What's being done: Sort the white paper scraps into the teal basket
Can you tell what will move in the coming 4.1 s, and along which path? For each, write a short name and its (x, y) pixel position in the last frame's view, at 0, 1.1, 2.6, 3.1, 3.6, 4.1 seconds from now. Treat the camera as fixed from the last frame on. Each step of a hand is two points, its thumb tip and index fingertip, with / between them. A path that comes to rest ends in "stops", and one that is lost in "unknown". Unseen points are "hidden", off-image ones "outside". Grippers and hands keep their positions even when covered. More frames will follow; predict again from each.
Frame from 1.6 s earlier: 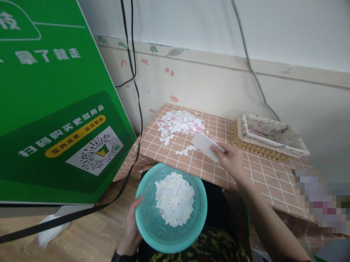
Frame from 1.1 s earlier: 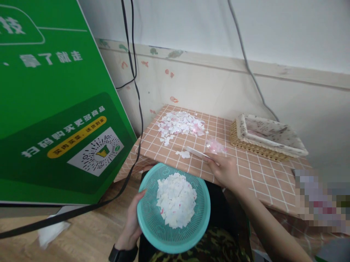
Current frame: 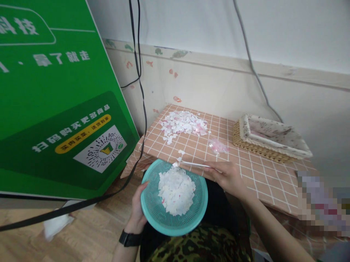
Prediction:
teal plastic basket: (174, 197) (171, 197) (170, 198) (166, 196) (167, 199) (172, 202)
white scraper card: (195, 164) (185, 146) (183, 138) (181, 146) (167, 159) (205, 153)
left hand: (151, 184)/(153, 183) (148, 184)/(151, 182) (147, 187)/(150, 186) (143, 187)/(145, 186) (145, 188)/(149, 186) (151, 190)/(154, 189)
right hand: (207, 169)/(202, 165) (195, 149)/(191, 147) (192, 137)/(189, 137) (190, 145)/(186, 144) (171, 173)/(165, 165) (209, 163)/(205, 155)

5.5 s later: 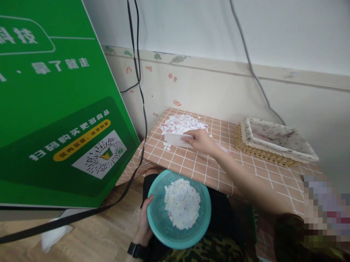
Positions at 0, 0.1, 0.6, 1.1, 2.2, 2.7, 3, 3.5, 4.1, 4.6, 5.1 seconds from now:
right hand: (185, 138)/(183, 140) (184, 137)/(183, 139) (185, 138)/(184, 140) (178, 135)/(179, 138) (182, 129)/(185, 133) (183, 133)/(182, 135) (188, 138)/(186, 139) (181, 139)/(178, 140) (183, 136)/(182, 139) (185, 139)/(182, 139) (185, 141)/(181, 141)

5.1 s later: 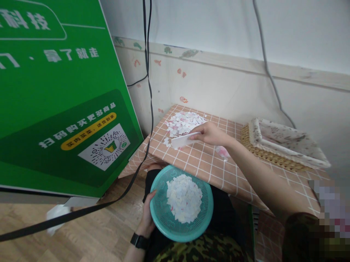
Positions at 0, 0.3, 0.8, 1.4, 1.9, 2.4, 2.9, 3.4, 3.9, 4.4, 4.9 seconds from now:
white scraper card: (184, 140) (190, 137) (184, 139) (188, 139) (191, 138) (197, 145) (197, 149) (195, 150) (193, 152) (189, 139) (189, 146)
right hand: (192, 138)/(188, 138) (195, 135)/(193, 136) (191, 136)/(188, 137) (196, 136)/(193, 137) (199, 138)/(195, 138) (205, 146)/(202, 146) (205, 149)/(201, 150) (202, 149)/(196, 150) (202, 150)/(195, 152) (199, 141)/(194, 140) (199, 146)/(193, 146)

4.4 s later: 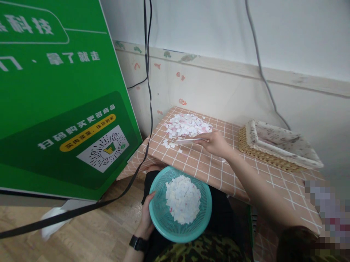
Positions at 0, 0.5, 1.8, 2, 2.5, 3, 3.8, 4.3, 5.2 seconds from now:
white scraper card: (188, 140) (188, 147) (187, 163) (187, 164) (216, 158) (183, 163) (243, 146) (232, 144) (176, 142)
right hand: (198, 142)/(192, 141) (197, 147)/(192, 147) (203, 174)/(192, 166) (197, 180)/(186, 170) (221, 172)/(217, 159) (187, 180)/(179, 169) (248, 151)/(247, 148) (240, 148)/(237, 145) (183, 143)/(178, 143)

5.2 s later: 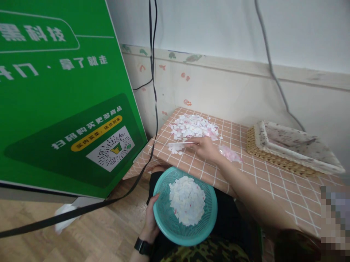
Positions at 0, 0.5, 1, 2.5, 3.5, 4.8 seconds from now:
teal plastic basket: (185, 206) (171, 202) (165, 198) stops
white scraper card: (181, 143) (196, 142) (194, 140) (181, 132) (196, 144) (192, 146)
left hand: (161, 195)/(165, 195) (147, 195)/(151, 193) (141, 190)/(143, 188) (141, 190)/(144, 188) (140, 192)/(143, 188) (142, 189)/(144, 186)
right hand: (188, 144)/(183, 145) (203, 144)/(200, 143) (201, 140)/(199, 140) (187, 130)/(186, 131) (204, 147)/(201, 145) (199, 151)/(194, 149)

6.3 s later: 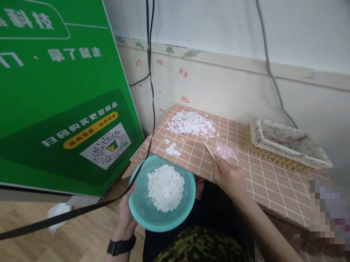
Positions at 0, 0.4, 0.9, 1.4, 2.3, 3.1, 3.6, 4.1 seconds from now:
teal plastic basket: (162, 194) (162, 193) (161, 192) (162, 192) (162, 191) (162, 191) (168, 204) (180, 202)
white scraper card: (209, 152) (205, 149) (187, 148) (187, 162) (180, 145) (191, 167) (221, 154) (244, 149)
left hand: (139, 186)/(141, 184) (138, 185)/(140, 182) (137, 182)/(138, 180) (135, 182)/(137, 179) (135, 181)/(138, 178) (136, 182)/(138, 180) (145, 193)/(148, 190) (157, 190)/(160, 190)
right hand: (217, 163)/(212, 156) (213, 153)/(211, 149) (198, 150)/(192, 148) (197, 163)/(191, 160) (189, 147)/(185, 145) (199, 171)/(192, 168) (230, 153)/(227, 150) (255, 149)/(252, 148)

